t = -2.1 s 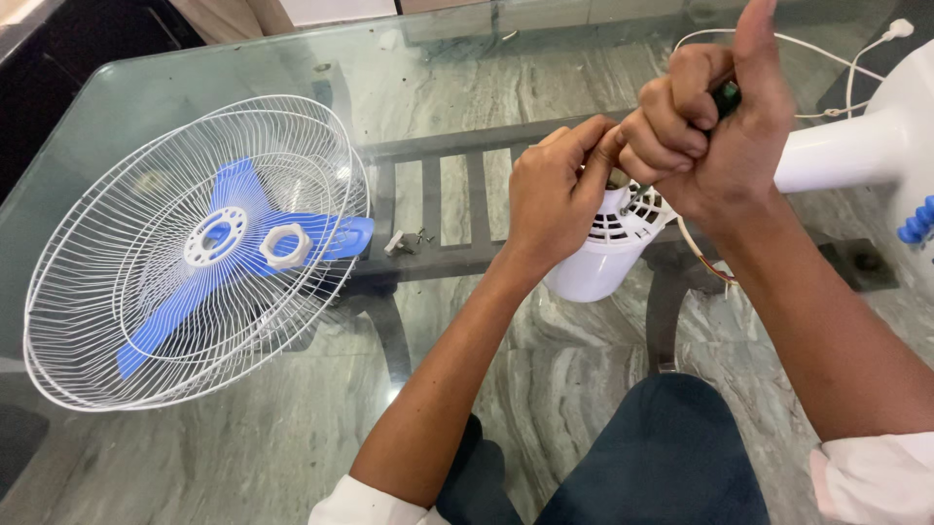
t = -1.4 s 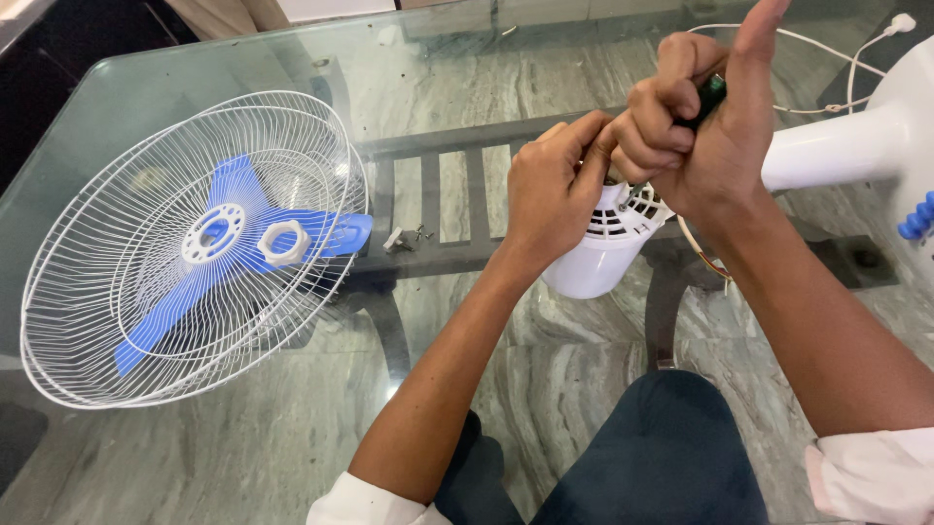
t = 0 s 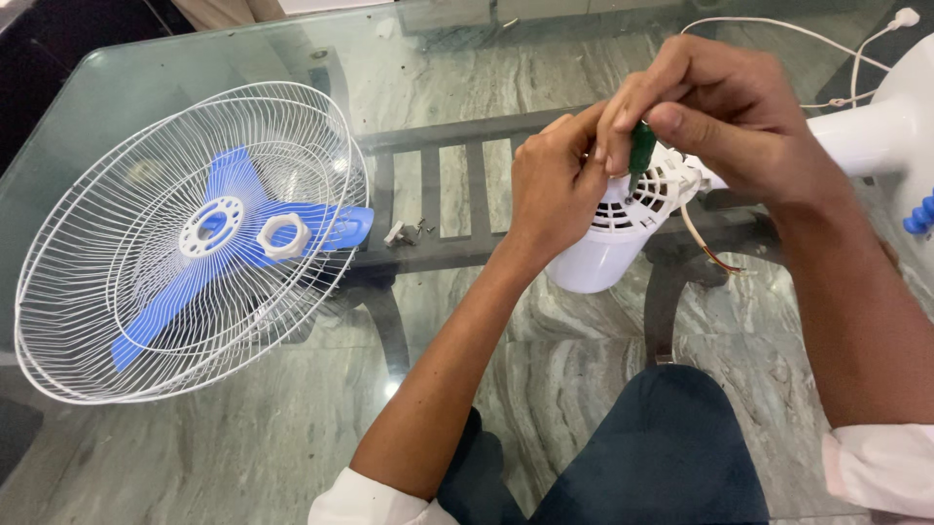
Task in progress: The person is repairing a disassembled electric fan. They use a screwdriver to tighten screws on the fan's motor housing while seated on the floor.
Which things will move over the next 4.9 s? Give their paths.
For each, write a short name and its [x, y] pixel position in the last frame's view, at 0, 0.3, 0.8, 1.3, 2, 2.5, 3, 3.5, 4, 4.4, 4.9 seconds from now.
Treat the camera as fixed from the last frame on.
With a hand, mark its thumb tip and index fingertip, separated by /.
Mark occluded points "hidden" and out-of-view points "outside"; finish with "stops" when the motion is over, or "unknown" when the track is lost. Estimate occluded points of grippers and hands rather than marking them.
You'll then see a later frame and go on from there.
green-handled screwdriver: [641, 150] [661, 137] [664, 136] [667, 133] [661, 135] [658, 128] [657, 125] [664, 124] [661, 125] [667, 133] [660, 118]
left hand: [605, 141]/[620, 101] [624, 123]/[636, 124] [632, 121]/[635, 139] [635, 120]/[636, 143] [634, 118]/[638, 135] [630, 117]/[632, 138] [631, 119]/[634, 142] [631, 118]/[631, 147] [635, 119]/[639, 140] [637, 120]/[640, 137] [630, 121]/[639, 127]
right hand: [658, 120]/[637, 127] [692, 94]/[661, 92] [682, 104]/[681, 82] [664, 89]/[711, 79] [677, 118]/[692, 76] [658, 98]/[699, 66] [683, 96]/[679, 64] [655, 89]/[684, 59] [667, 114]/[642, 71] [674, 119]/[676, 83] [628, 124]/[636, 83]

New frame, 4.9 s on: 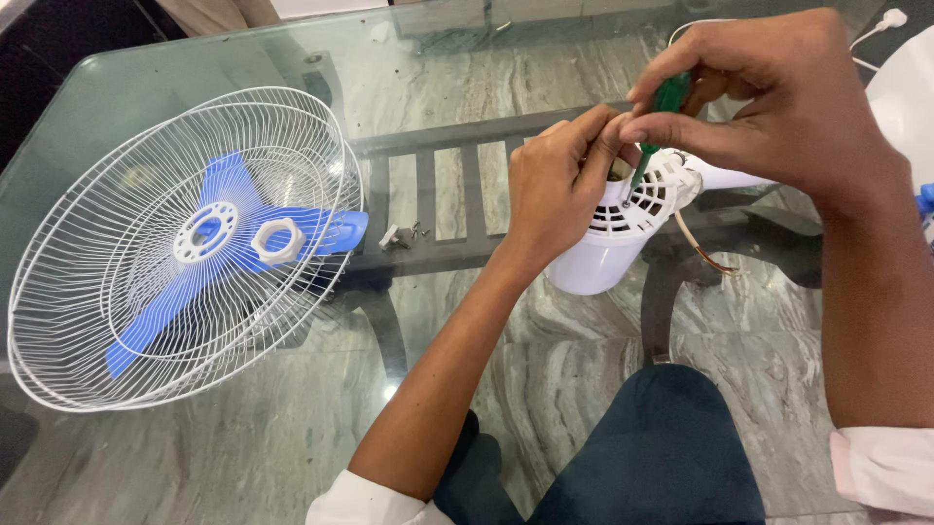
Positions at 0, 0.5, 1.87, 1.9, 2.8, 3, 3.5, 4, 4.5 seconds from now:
green-handled screwdriver: [657, 120] [673, 136] [652, 132] [652, 132] [654, 129] [658, 140] [664, 136] [663, 136] [656, 128]
left hand: [627, 122]/[636, 129] [634, 121]/[635, 142] [640, 127]/[631, 139] [641, 128]/[630, 139] [637, 115]/[631, 98] [650, 143]/[650, 118] [653, 158]/[662, 129] [658, 170]/[662, 142] [653, 158]/[663, 131]
right hand: [625, 126]/[633, 85] [665, 102]/[693, 95] [667, 94]/[667, 70] [667, 93]/[667, 70] [667, 112]/[655, 61] [672, 116]/[672, 82] [668, 110]/[690, 87] [653, 103]/[701, 86] [677, 92]/[667, 75]

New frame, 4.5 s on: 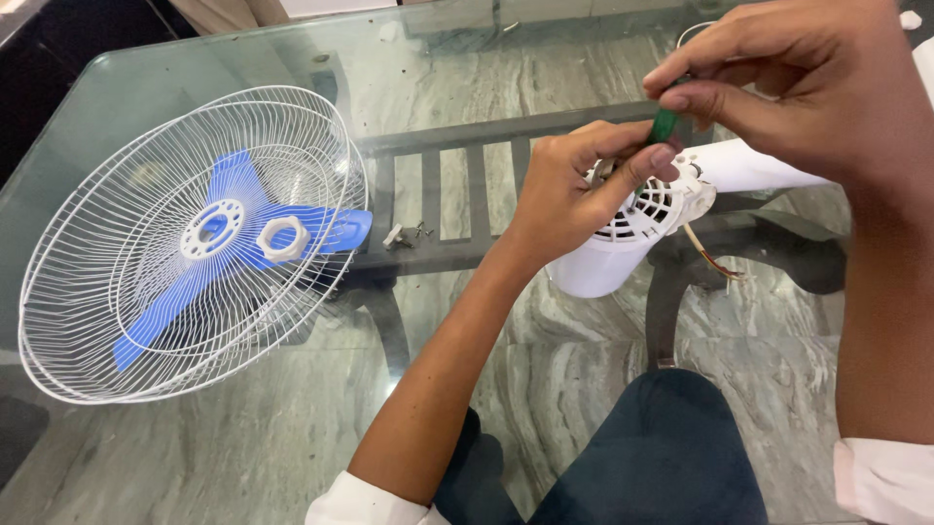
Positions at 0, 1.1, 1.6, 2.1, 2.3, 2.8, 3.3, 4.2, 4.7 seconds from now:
green-handled screwdriver: [661, 128] [671, 130] [678, 143] [661, 141] [669, 135] [664, 131] [671, 138] [666, 128] [663, 130]
left hand: [658, 159]/[669, 132] [669, 167]/[671, 132] [666, 163]/[673, 135] [675, 170]/[655, 147] [676, 170]/[645, 152] [670, 157]/[645, 156] [662, 160]/[669, 143] [667, 159]/[668, 143] [660, 154]/[673, 145]
right hand: [683, 92]/[672, 74] [692, 97]/[683, 71] [664, 98]/[721, 94] [664, 105]/[697, 89] [673, 100]/[692, 81] [675, 110]/[655, 77] [675, 114]/[681, 88] [671, 95]/[662, 69] [664, 99]/[673, 76]

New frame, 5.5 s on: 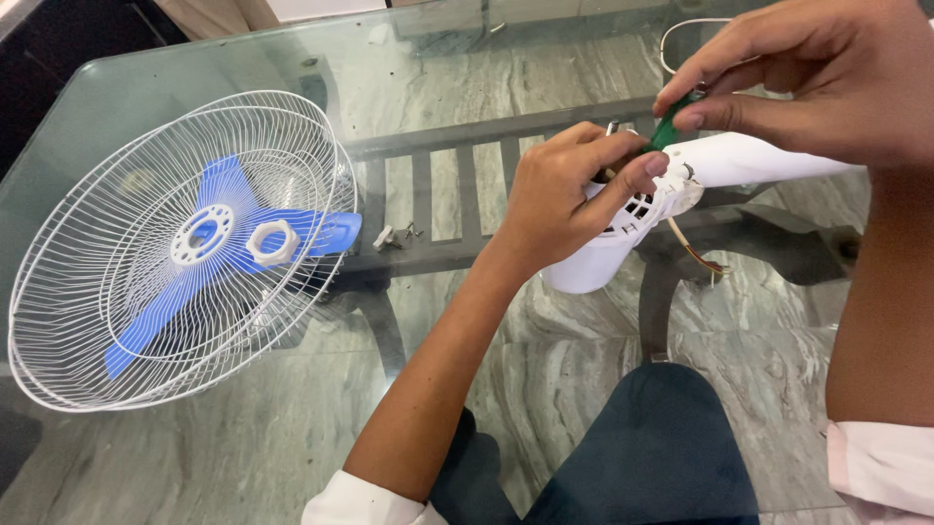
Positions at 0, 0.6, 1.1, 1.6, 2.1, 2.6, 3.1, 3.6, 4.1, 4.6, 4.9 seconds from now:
green-handled screwdriver: [664, 134] [654, 137] [648, 135] [643, 135] [787, 68] [805, 57] [659, 122] [674, 127] [654, 163] [686, 109] [645, 158]
white fan motor housing: [604, 236] [605, 238] [604, 238] [608, 236] [606, 223] [599, 229] [597, 222] [596, 214] [597, 220] [596, 222] [597, 214]
left hand: [656, 170]/[647, 155] [666, 174]/[651, 154] [651, 167]/[647, 151] [636, 154]/[653, 163] [623, 179]/[621, 116] [625, 194]/[587, 151] [579, 153]/[588, 130] [560, 139]/[549, 140] [546, 174]/[584, 130] [542, 175]/[581, 132] [550, 177]/[547, 130]
right hand: [698, 113]/[677, 92] [679, 110]/[659, 93] [663, 112]/[652, 86] [637, 108]/[655, 77] outside/[764, 30] [708, 51]/[708, 44] [633, 173]/[629, 121] [632, 174]/[674, 142] [615, 195]/[624, 187] [629, 154]/[648, 127] [610, 198]/[612, 169]

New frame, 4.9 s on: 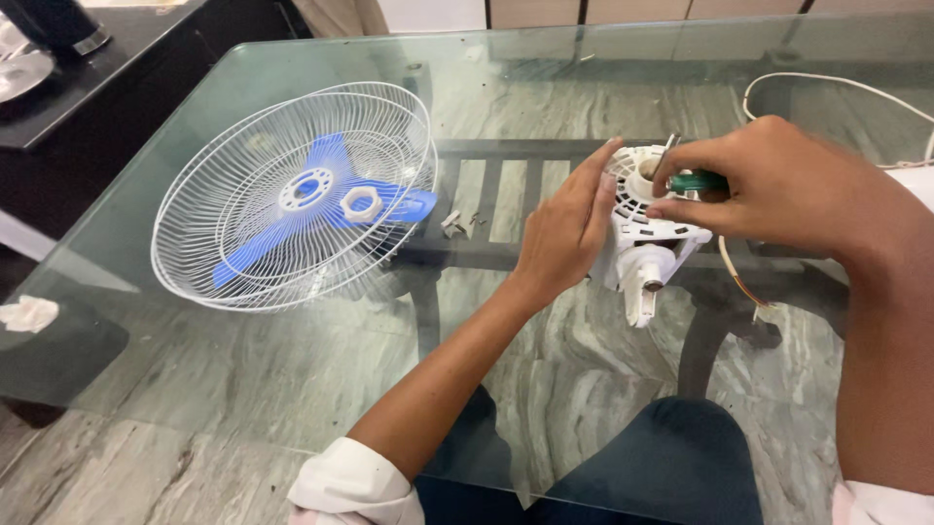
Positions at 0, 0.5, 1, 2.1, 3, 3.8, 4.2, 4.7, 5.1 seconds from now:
green-handled screwdriver: [696, 182] [694, 193] [712, 175] [818, 140] [826, 154] [842, 152] [812, 167] stops
white fan motor housing: [644, 226] [630, 238] [633, 235] [649, 239] [649, 239] [681, 235] [675, 229] [654, 231] [666, 230]
white fan base with stand and blue buttons: [914, 187] [914, 187] [914, 187] [914, 187] [914, 187] [864, 210] [873, 212] [882, 214] [888, 211]
left hand: [605, 191]/[608, 149] [475, 246]/[470, 226] [485, 245]/[477, 235] [689, 158]/[688, 137] [710, 158]/[704, 87] [686, 122]/[705, 118] [681, 116]/[696, 126] [623, 186]/[629, 178] [646, 219]/[657, 206]
right hand: [658, 214]/[664, 189] [644, 225]/[651, 198] [667, 212]/[676, 193] [714, 150]/[718, 120] [716, 183]/[691, 141] [796, 210]/[816, 156] [781, 228]/[786, 180] stops

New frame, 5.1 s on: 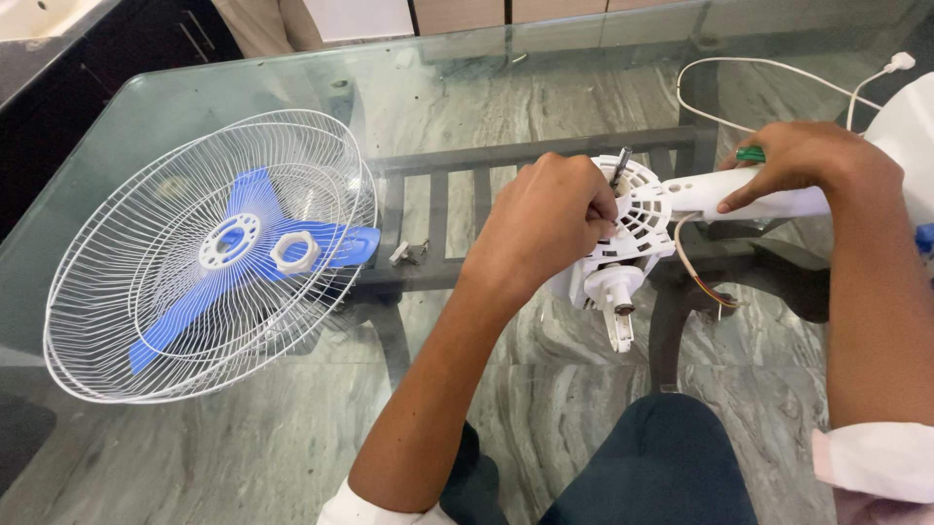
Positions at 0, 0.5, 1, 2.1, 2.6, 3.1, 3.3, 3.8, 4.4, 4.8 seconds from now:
green-handled screwdriver: [750, 155] [736, 173] [757, 219] [795, 226] [880, 144] outside outside outside [899, 124] [867, 132]
white fan motor housing: [625, 236] [632, 232] [634, 228] [632, 230] [632, 232] [632, 229] [628, 225] [623, 226] [644, 224] [653, 223]
white fan base with stand and blue buttons: [825, 194] [890, 180] [904, 179] outside outside outside [846, 224] [803, 253] [827, 227] [920, 219]
left hand: [604, 231]/[614, 217] [603, 213]/[604, 215] [597, 197]/[603, 204] [593, 195]/[600, 202] [593, 200]/[600, 205] [593, 195]/[601, 200] [592, 192]/[601, 198] [588, 194]/[597, 199] [608, 217]/[615, 209] [621, 219]/[622, 209]
right hand: [729, 219]/[732, 170] [723, 241]/[729, 180] [742, 261]/[735, 196] [767, 256]/[765, 189] [810, 199]/[839, 117] [915, 138]/[914, 87] outside/[915, 95] [926, 175]/[821, 129] [887, 149]/[857, 96] [806, 209]/[793, 138]

